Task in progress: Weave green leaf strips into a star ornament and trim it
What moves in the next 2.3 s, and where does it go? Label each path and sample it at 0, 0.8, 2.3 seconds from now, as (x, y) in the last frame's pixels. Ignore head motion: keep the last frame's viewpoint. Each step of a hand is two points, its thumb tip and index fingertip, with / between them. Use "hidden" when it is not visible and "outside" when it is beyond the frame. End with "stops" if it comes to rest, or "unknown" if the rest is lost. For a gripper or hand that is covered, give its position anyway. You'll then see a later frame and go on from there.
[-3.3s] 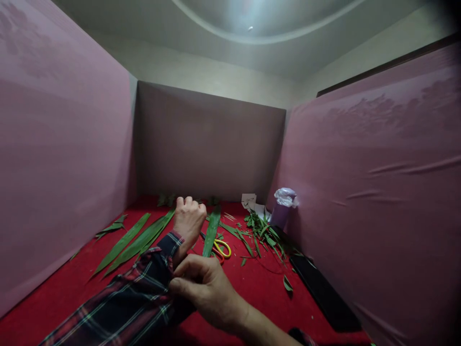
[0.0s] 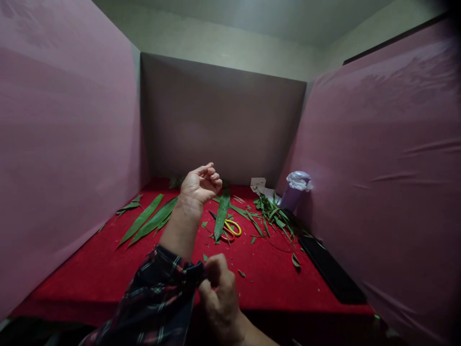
left hand: (210, 168)/(213, 169) (220, 208)/(221, 211) (339, 220)/(349, 224)
right hand: (200, 284)/(200, 278) (168, 273)/(173, 262) (171, 323)/(174, 289)

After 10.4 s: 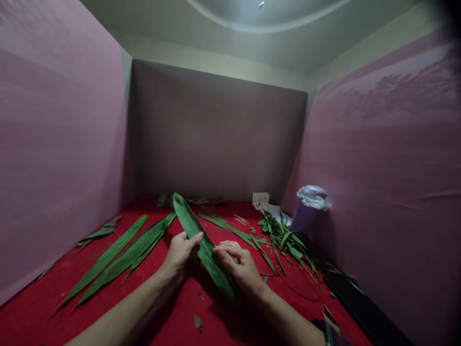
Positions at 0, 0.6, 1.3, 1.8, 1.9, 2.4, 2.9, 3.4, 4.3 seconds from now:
broad green bamboo leaf: (202, 245) (210, 260) (219, 273) (215, 284) (215, 271) (203, 240) (226, 225) (219, 218) (220, 225)
left hand: (206, 233)/(202, 238) (222, 263)/(226, 261) (220, 296)/(226, 289) (224, 286)/(219, 297) (224, 271)/(222, 282) (209, 230)/(207, 240) (227, 259)/(218, 262) (222, 253)/(215, 258) (222, 254)/(217, 258)
right hand: (219, 250)/(213, 256) (235, 239)/(222, 249) (253, 222)/(244, 232) (266, 220)/(257, 230) (263, 220)/(253, 228) (206, 278)/(209, 277) (223, 249)/(225, 254) (222, 251)/(224, 256) (222, 253)/(223, 258)

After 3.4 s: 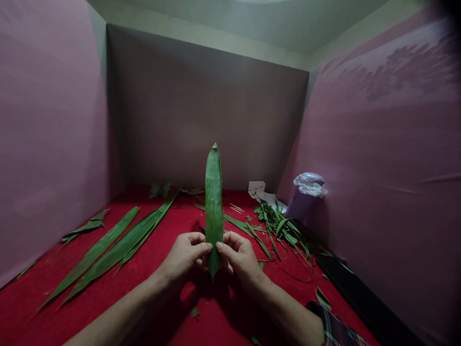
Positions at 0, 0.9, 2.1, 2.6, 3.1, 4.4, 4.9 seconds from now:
broad green bamboo leaf: (214, 209) (215, 215) (183, 195) (179, 194) (191, 199) (184, 198) (166, 191)
red and yellow scissors: hidden hidden (217, 249) (229, 230) (211, 261) stops
left hand: (217, 244)/(210, 249) (217, 244)/(212, 249) (189, 218)/(184, 217) (186, 217)/(181, 216) (193, 221)/(189, 221) (187, 219)/(182, 219) (174, 211)/(170, 211)
right hand: (217, 242)/(219, 246) (217, 244)/(218, 248) (229, 257)/(228, 251) (233, 236)/(230, 234) (235, 242)/(232, 249) (230, 239)/(225, 244) (211, 233)/(204, 236)

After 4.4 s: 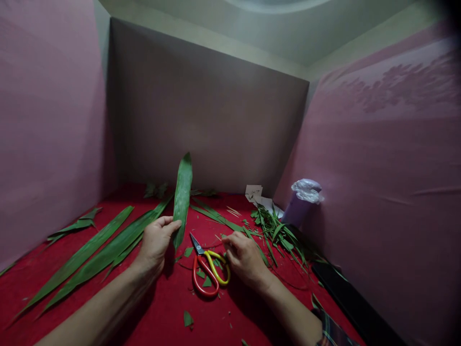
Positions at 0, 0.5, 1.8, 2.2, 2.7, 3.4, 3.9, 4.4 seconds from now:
broad green bamboo leaf: (182, 200) (164, 191) (160, 192) (161, 194) (164, 195) stops
red and yellow scissors: (207, 265) (205, 264) (256, 277) (178, 287) (231, 269) (233, 263) (211, 255) (211, 255)
bunch of narrow green leaf strips: (220, 219) (220, 219) (220, 219) (220, 219) (220, 219) (220, 219) (220, 219) (209, 213)
left hand: (184, 222)/(179, 221) (171, 213)/(166, 213) stops
right hand: (227, 243)/(222, 249) (208, 237)/(200, 240) (258, 277)/(251, 272) (188, 292)/(186, 288) (236, 272)/(233, 275) (239, 263)/(238, 269) (218, 236)/(221, 239) (222, 227)/(224, 221)

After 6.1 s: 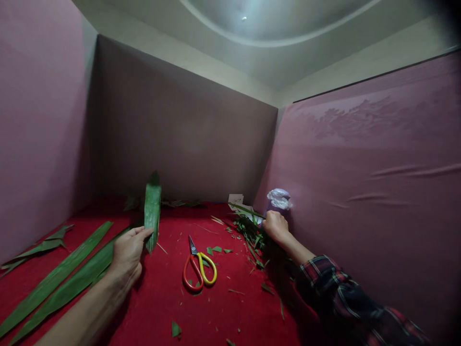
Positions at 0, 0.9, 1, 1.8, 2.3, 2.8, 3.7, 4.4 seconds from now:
bunch of narrow green leaf strips: (251, 213) (254, 229) stops
right hand: (264, 222)/(266, 218) (213, 256)/(208, 250) (212, 254)/(208, 252) (217, 236)/(218, 231) (224, 232)/(224, 227) (227, 231)/(227, 226) (229, 234)/(230, 229) (233, 248)/(233, 254)

